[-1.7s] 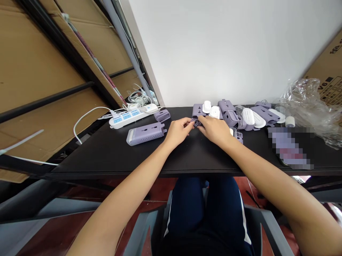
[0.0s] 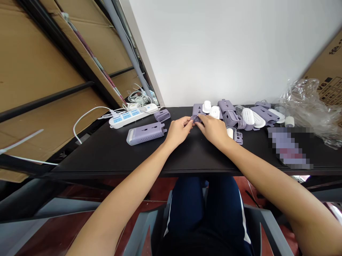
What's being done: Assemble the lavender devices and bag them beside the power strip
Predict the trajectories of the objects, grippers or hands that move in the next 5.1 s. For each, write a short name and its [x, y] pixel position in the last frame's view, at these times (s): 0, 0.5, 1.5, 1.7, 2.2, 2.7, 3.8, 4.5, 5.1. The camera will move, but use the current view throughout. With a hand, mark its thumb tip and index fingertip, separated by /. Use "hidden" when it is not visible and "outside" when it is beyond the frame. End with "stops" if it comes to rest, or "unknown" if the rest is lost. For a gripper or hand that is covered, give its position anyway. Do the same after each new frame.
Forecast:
right hand: [198, 123]/[199, 118] [197, 123]/[200, 120] [197, 118]/[200, 123] [198, 116]/[199, 123] [197, 123]/[200, 121] [197, 119]/[200, 125] stops

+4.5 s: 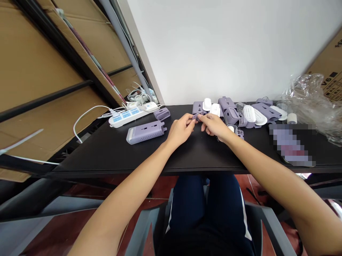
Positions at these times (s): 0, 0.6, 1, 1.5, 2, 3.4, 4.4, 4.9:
right hand: [198, 115]/[201, 123] [197, 116]/[202, 121] [198, 115]/[202, 122] [199, 115]/[199, 122] [199, 115]/[200, 122] [198, 115]/[198, 123] [197, 121]/[200, 120] [199, 121]/[202, 116]

